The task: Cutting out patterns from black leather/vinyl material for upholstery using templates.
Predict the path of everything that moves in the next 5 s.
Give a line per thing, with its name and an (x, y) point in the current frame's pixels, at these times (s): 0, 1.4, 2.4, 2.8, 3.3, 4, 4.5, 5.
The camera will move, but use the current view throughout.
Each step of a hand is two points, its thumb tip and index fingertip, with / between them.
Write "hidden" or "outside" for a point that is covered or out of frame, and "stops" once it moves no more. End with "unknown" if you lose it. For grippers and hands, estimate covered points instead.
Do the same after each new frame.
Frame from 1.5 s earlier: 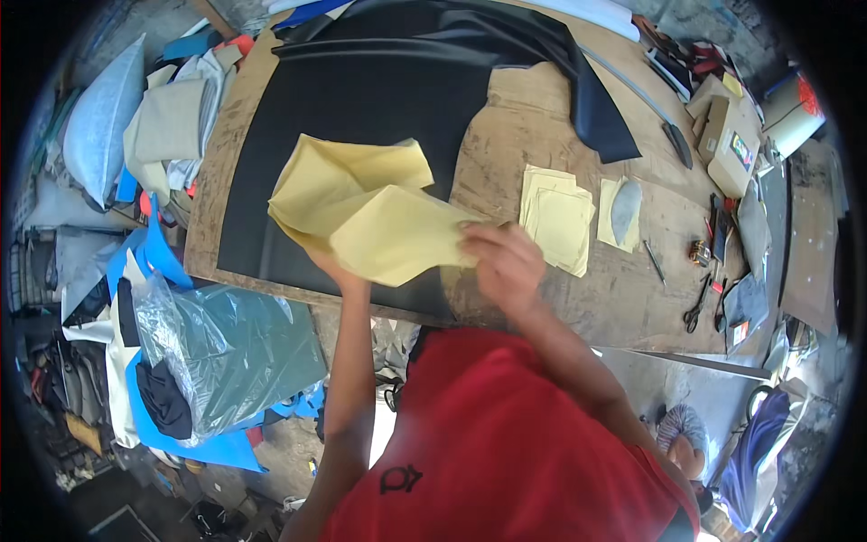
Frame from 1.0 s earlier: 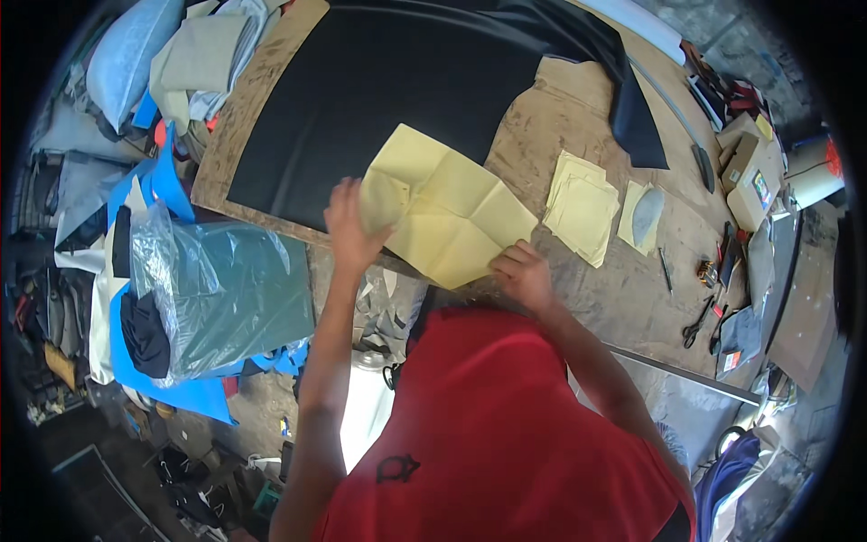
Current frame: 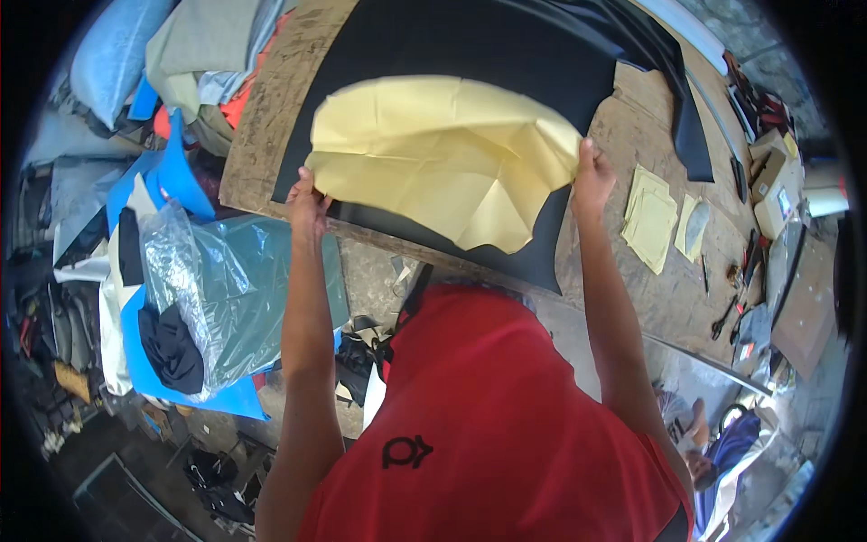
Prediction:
large yellow paper template: (444, 160) (441, 136) (438, 139) (441, 132) (438, 139) (440, 139) (441, 131) (442, 131)
left hand: (305, 168)/(315, 177) (318, 183)/(316, 193) (321, 177)/(323, 186) (308, 174)/(303, 182) (314, 178)/(314, 180) (319, 178)/(312, 177) (310, 178)/(313, 176) (306, 184)/(314, 170)
right hand: (586, 144)/(577, 155) (481, 219)/(491, 184) (495, 262)/(517, 217) (498, 257)/(517, 219) (493, 273)/(517, 218) (498, 274)/(520, 219) (498, 269)/(514, 218) (515, 253)/(518, 224)

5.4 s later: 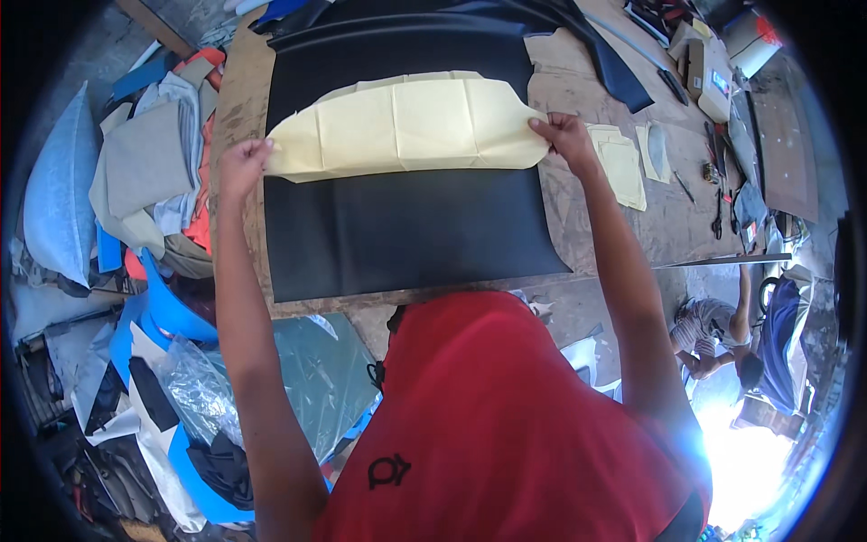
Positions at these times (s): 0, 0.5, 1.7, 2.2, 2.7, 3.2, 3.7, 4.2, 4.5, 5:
large yellow paper template: (404, 126) (420, 140) (406, 170) (418, 169) (415, 176) (415, 176) (420, 170) stops
left hand: (268, 146)/(270, 151) (222, 209)/(228, 207) (314, 265)/(310, 256) (316, 261)/(310, 253) (318, 262)/(312, 252) (367, 245)/(357, 222) (410, 246)/(391, 203) (401, 242)/(383, 202) unknown
right hand: (532, 126)/(538, 136) (568, 168)/(562, 152) (531, 240)/(521, 228) (533, 239)/(524, 230) (536, 239)/(525, 229) (499, 246)/(497, 224) (472, 241)/(478, 207) (473, 241)/(479, 204) unknown

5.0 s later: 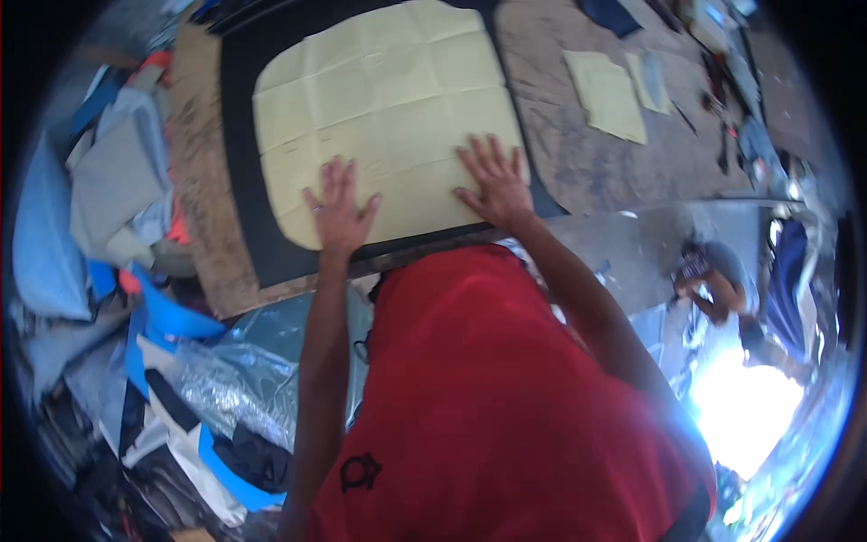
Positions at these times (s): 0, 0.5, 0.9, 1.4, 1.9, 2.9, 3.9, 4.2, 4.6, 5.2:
large yellow paper template: (386, 119) (384, 119) (392, 112) (390, 108) (389, 108) (415, 140) (476, 159) (492, 161) (529, 131) (604, 112)
left hand: (376, 196)/(348, 161) (353, 202)/(329, 169) (350, 205)/(326, 171) (428, 188)/(412, 146) (364, 195)/(339, 165) (371, 299)/(392, 283) (414, 194)/(422, 187) (432, 203)/(433, 192) (502, 167)/(511, 133) (582, 135)/(548, 122)

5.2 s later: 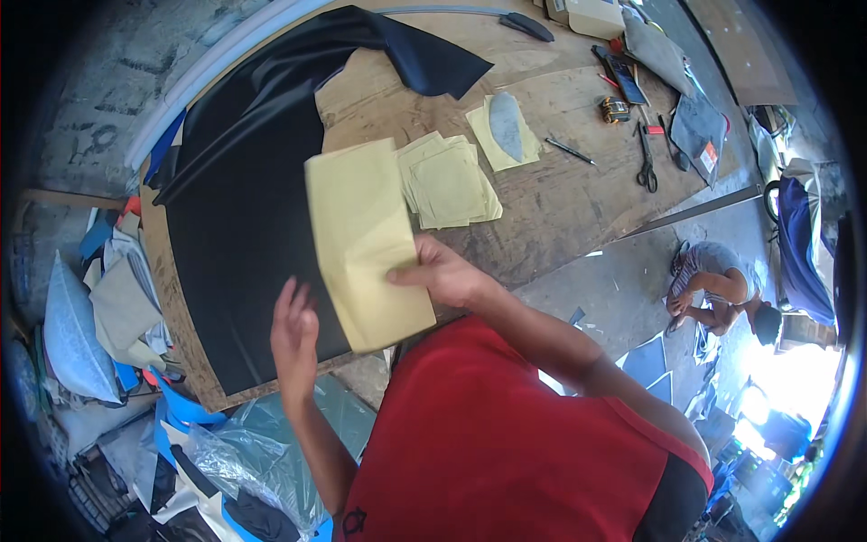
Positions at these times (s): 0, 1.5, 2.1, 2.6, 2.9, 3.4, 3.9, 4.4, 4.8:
large yellow paper template: (366, 244) (555, 68) stops
long curved yellow paper template: (448, 184) (421, 162) (379, 233) (415, 252) (412, 249) (360, 266) (291, 333) (286, 336) (283, 330)
left hand: (305, 304)/(303, 289) (434, 195)/(415, 172) (388, 240)/(422, 230) (415, 275)/(391, 269) (418, 262)/(396, 256) (295, 299)/(295, 295) (247, 373)/(249, 376) (277, 339)/(246, 346) (271, 336)/(240, 342)
right hand: (386, 284)/(369, 253) (502, 163)/(510, 150) (424, 250)/(425, 220) (433, 257)/(440, 234) (434, 241)/(445, 230) (457, 219)/(458, 231) (386, 290)/(390, 286) (376, 293)/(375, 281) (372, 293)/(370, 288)

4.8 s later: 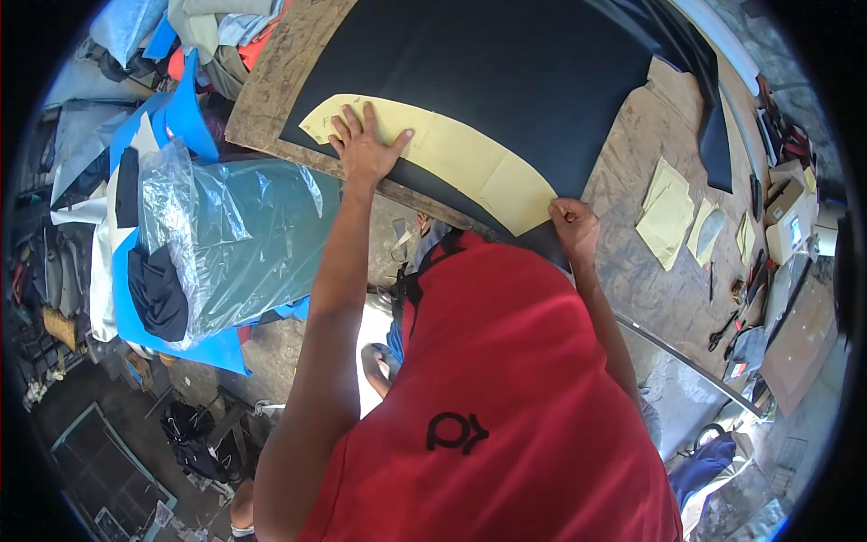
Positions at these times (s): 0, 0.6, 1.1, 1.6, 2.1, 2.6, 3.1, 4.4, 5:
right hand: (548, 209)/(550, 204) (536, 215)/(539, 203) (516, 229)/(513, 205) stops

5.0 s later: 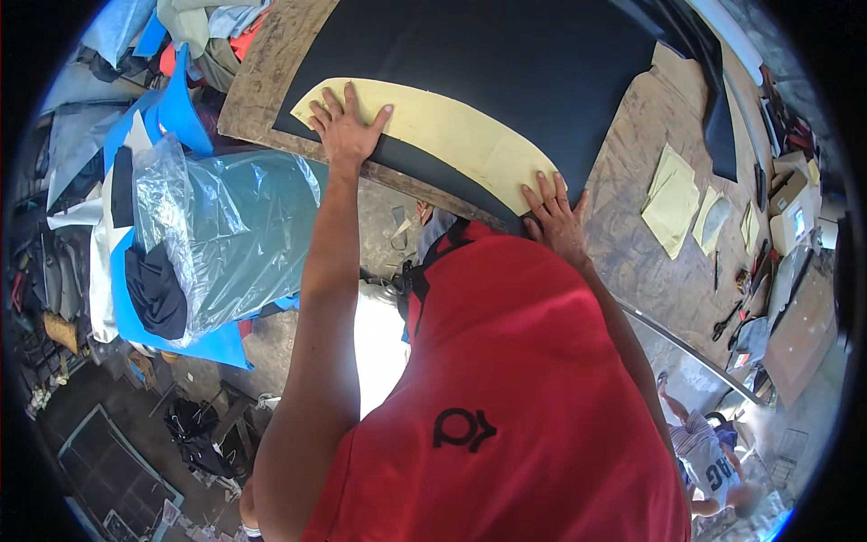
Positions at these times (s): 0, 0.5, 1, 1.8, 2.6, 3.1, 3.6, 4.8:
long curved yellow paper template: (436, 126) (436, 126) (436, 125) (401, 141) (404, 194) (437, 153) (416, 130) (422, 115)
dark flat pattern weight: (760, 190) (760, 190) (760, 190) (760, 190) (760, 150) (757, 171) (319, 93) (328, 101)

